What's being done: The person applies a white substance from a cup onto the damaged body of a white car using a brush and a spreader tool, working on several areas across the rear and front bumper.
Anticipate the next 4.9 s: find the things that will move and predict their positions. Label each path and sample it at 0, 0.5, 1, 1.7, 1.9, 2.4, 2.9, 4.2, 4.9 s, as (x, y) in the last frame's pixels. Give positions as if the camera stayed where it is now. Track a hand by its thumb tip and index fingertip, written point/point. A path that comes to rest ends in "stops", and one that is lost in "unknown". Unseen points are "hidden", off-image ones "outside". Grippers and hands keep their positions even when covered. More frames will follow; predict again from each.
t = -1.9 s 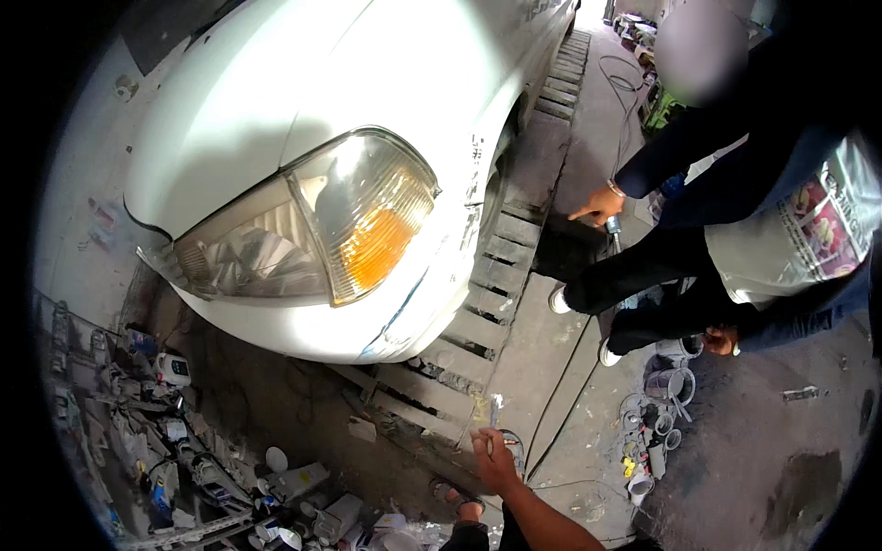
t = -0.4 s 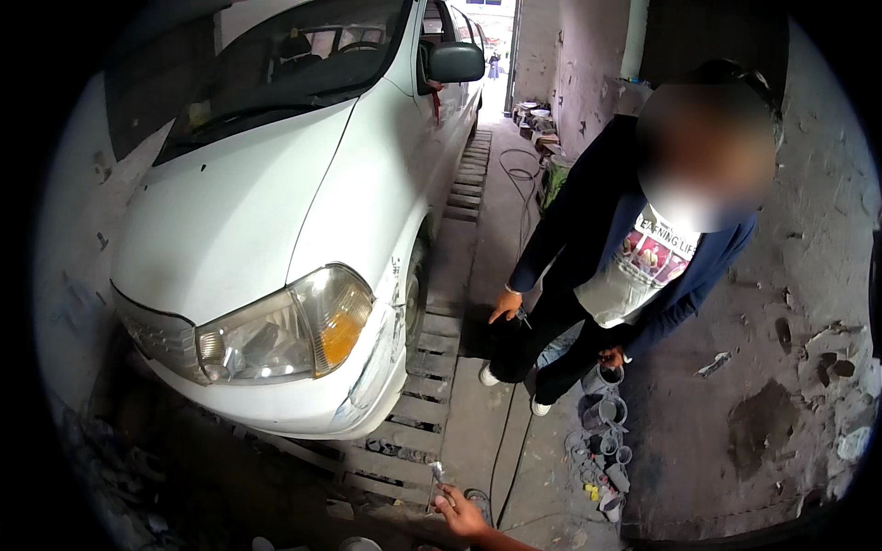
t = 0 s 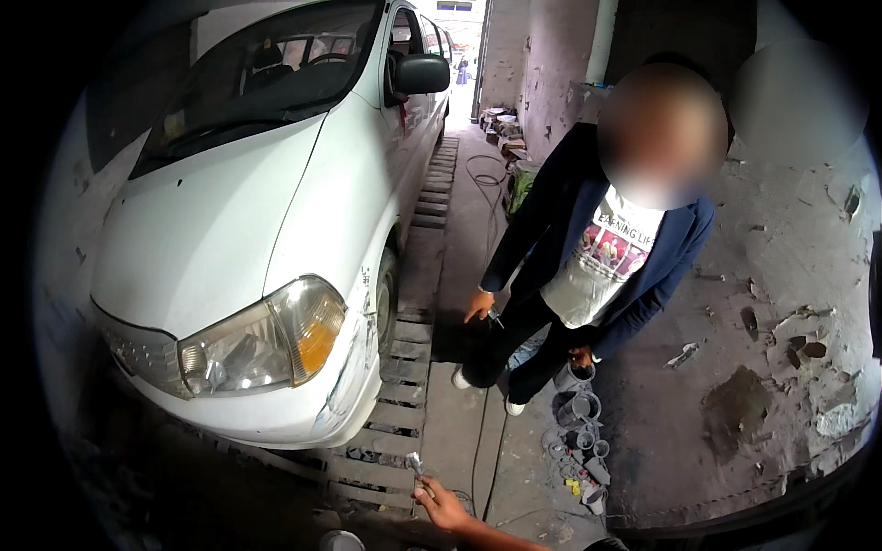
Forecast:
clear plastic cup of white paint: (342, 543) (339, 543) (342, 534) (361, 521) (362, 522) (363, 521) (353, 515) (326, 516) (323, 539)
small paintbrush: (419, 472) (418, 472) (413, 471) (379, 538) (380, 539) (382, 525) (394, 509) (362, 390) (369, 389)
left hand: outside outside outside/(337, 550) (354, 540)/(351, 544) (353, 539)/(352, 544) (353, 537)/(352, 544) (343, 531)/(346, 528) (314, 525)/(319, 524) (311, 546)/(315, 550)
right hand: (418, 491)/(419, 477) (418, 491)/(419, 477) (431, 483)/(426, 473) (385, 547)/(384, 533) (383, 547)/(381, 533) (386, 528)/(388, 520) (416, 493)/(411, 500) (370, 398)/(368, 395) (376, 394)/(374, 392)

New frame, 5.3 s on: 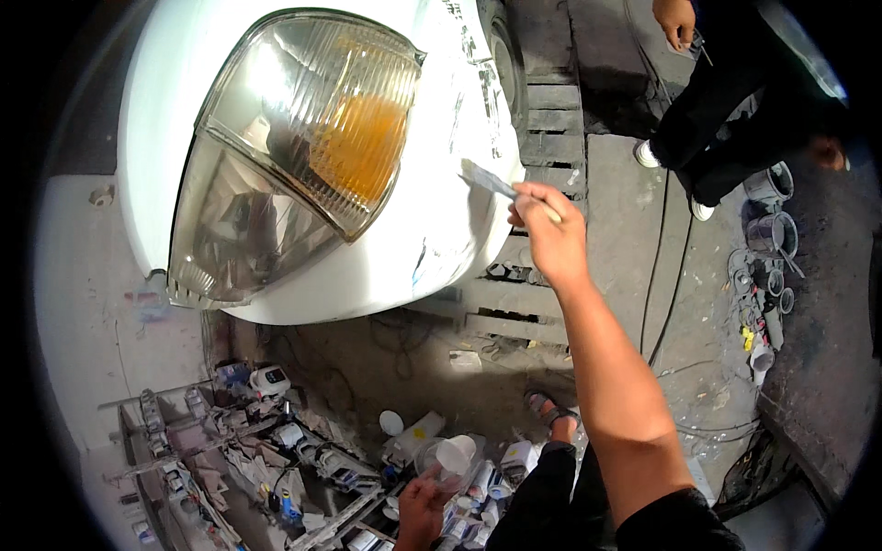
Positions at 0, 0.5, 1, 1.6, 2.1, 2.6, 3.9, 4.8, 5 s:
clear plastic cup of white paint: (446, 461) (441, 468) (439, 475) (442, 479) (444, 476) (442, 473) (417, 453) stops
small paintbrush: (504, 189) (452, 298) (443, 320) (451, 308) (448, 321) (471, 310) (466, 305) (451, 319) (435, 320)
left hand: (428, 481)/(434, 481) (424, 485)/(430, 490) (424, 491)/(428, 494) (436, 501)/(437, 500) (420, 496)/(424, 501) (424, 493)/(429, 497) (403, 474)/(407, 474) stops
right hand: (522, 209)/(512, 197) (471, 322)/(462, 304) (454, 338)/(451, 325) (464, 334)/(460, 318) (460, 340)/(454, 328) (480, 320)/(475, 311) (477, 313)/(470, 311) (465, 331)/(461, 321) (451, 343)/(445, 330)

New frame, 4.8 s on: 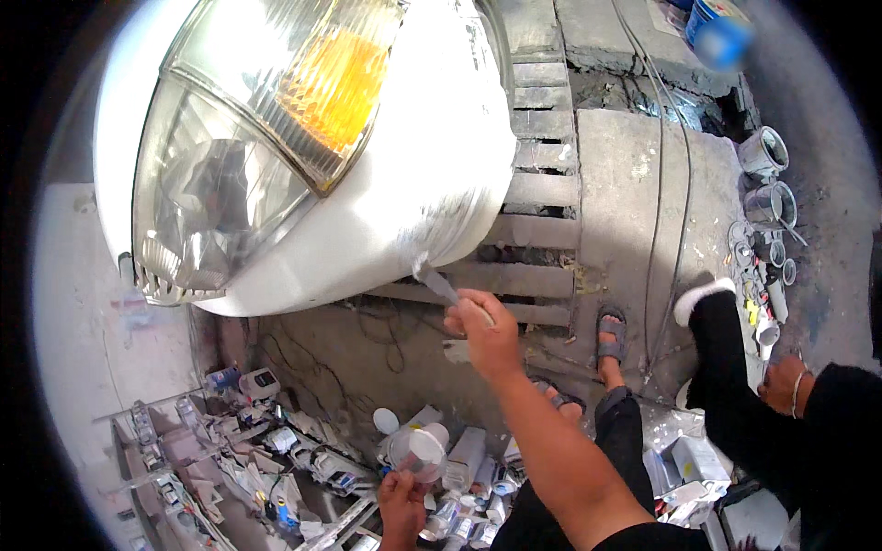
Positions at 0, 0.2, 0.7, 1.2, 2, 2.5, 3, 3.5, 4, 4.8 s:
clear plastic cup of white paint: (419, 453) (418, 448) (423, 437) (451, 355) (505, 317) (551, 265) (565, 201) (570, 195) (583, 230) (536, 276)
small paintbrush: (446, 291) (428, 291) (463, 231) (528, 362) (554, 320) (624, 257) (648, 163) (639, 160) (641, 181) (555, 158)
left hand: (406, 474)/(408, 479) (406, 471)/(407, 477) (406, 460)/(411, 457) (432, 378)/(442, 379) (492, 344)/(493, 353) (532, 289)/(538, 303) (545, 222)/(551, 226) (561, 208)/(564, 215) (580, 246)/(582, 251) (538, 293)/(539, 294)
right hand: (464, 303)/(458, 293) (448, 317)/(440, 302) (482, 266)/(476, 244) (553, 386)/(551, 369) (562, 332)/(567, 318) (660, 242)/(650, 253) (677, 151)/(669, 162) (657, 152)/(651, 162) (658, 169)/(651, 180) (570, 160)/(562, 160)

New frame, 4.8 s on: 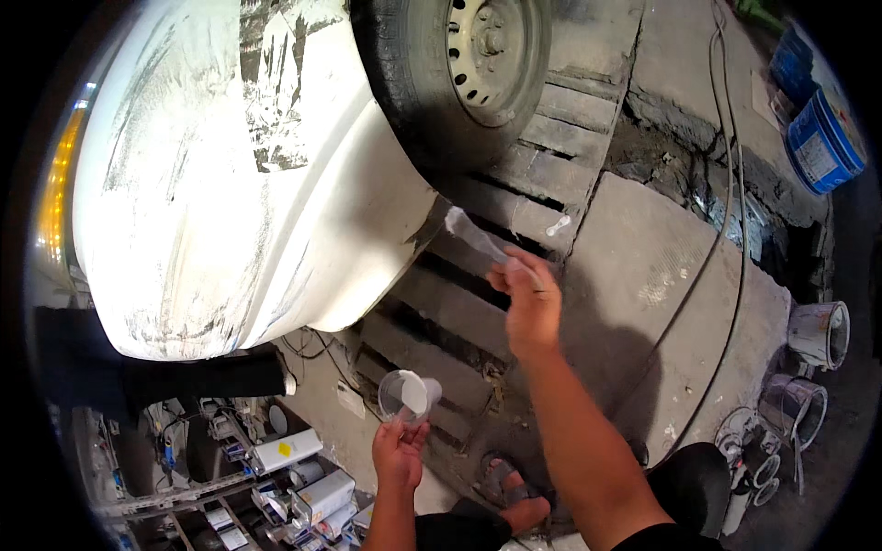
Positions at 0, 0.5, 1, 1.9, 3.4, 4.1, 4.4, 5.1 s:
clear plastic cup of white paint: (408, 395) (391, 394) (390, 390) (389, 395) (392, 386) (389, 374) stops
small paintbrush: (489, 248) (437, 269) (444, 252) (449, 274) (461, 259) (469, 220) (492, 227) (482, 236)
left hand: (396, 420)/(399, 420) (381, 418)/(382, 419) (379, 417)/(380, 416) (379, 419)/(380, 420) (382, 410)/(387, 412) (380, 401)/(384, 405) stops
right hand: (512, 263)/(505, 254) (454, 289)/(455, 277) (451, 284)/(455, 269) (467, 291)/(468, 275) (479, 255)/(473, 251) (485, 234)/(484, 228) (507, 233)/(502, 232) (497, 240)/(493, 240)

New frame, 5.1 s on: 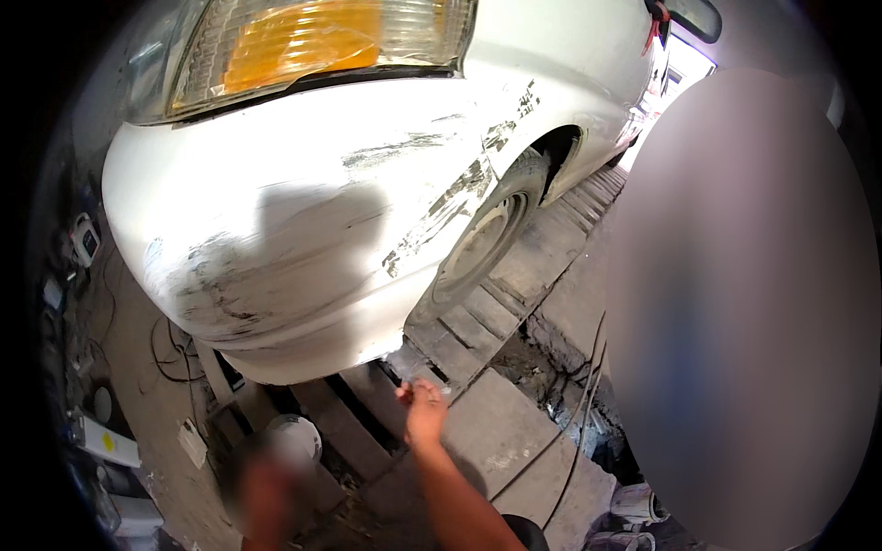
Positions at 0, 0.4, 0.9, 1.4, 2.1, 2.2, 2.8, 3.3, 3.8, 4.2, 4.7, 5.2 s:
clear plastic cup of white paint: (292, 442) (298, 434) (305, 429) (319, 425) (344, 427) (346, 428) (351, 432) (334, 431) (315, 438) (311, 440) (300, 446) (300, 444)
small paintbrush: (409, 375) (395, 380) (395, 384) (430, 414) (378, 447) (375, 445) (389, 437) (410, 430) (428, 362) (416, 364) (380, 386) (376, 390)
left hand: (275, 461)/(276, 466) (280, 452)/(282, 457) (287, 444)/(290, 451) (297, 442)/(298, 441) (328, 446)/(324, 455) (332, 447)/(328, 456) (336, 448)/(333, 455) (313, 447)/(315, 450) (295, 450)/(298, 457) (293, 454)/(295, 460) (282, 460)/(284, 463) (281, 459)/(283, 463)
right hand: (420, 383)/(415, 381) (413, 388)/(409, 386) (411, 388)/(407, 385) (454, 423)/(453, 413) (398, 463)/(397, 447) (388, 462)/(386, 445) (416, 430)/(412, 430) (443, 423)/(432, 423) (444, 368)/(438, 366) (424, 373)/(420, 370) (386, 395)/(386, 391) (384, 398)/(384, 394)

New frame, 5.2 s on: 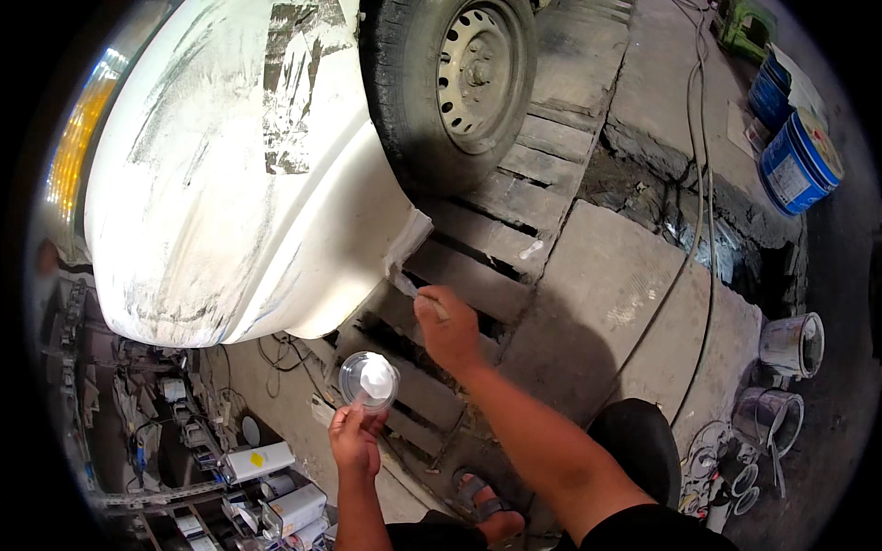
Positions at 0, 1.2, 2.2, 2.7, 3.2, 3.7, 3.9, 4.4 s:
clear plastic cup of white paint: (369, 382) (365, 386) (318, 423) (315, 423) (316, 423) (313, 421) (315, 416) (313, 412)
small paintbrush: (413, 291) (428, 275) (266, 360) (275, 350) (292, 342) (317, 316) (315, 267) (246, 334)
left hand: (354, 405)/(359, 408) (353, 410)/(358, 410) (319, 441)/(330, 451) (317, 443)/(324, 447) (316, 443)/(326, 449) (313, 441)/(324, 447) (315, 438)/(325, 441) (314, 434)/(326, 434)
right hand: (424, 297)/(427, 291) (456, 270)/(452, 270) (303, 381)/(290, 379) (317, 373)/(307, 371) (337, 358)/(325, 357) (374, 339)/(342, 337) (369, 303)/(341, 299) (293, 358)/(276, 359)

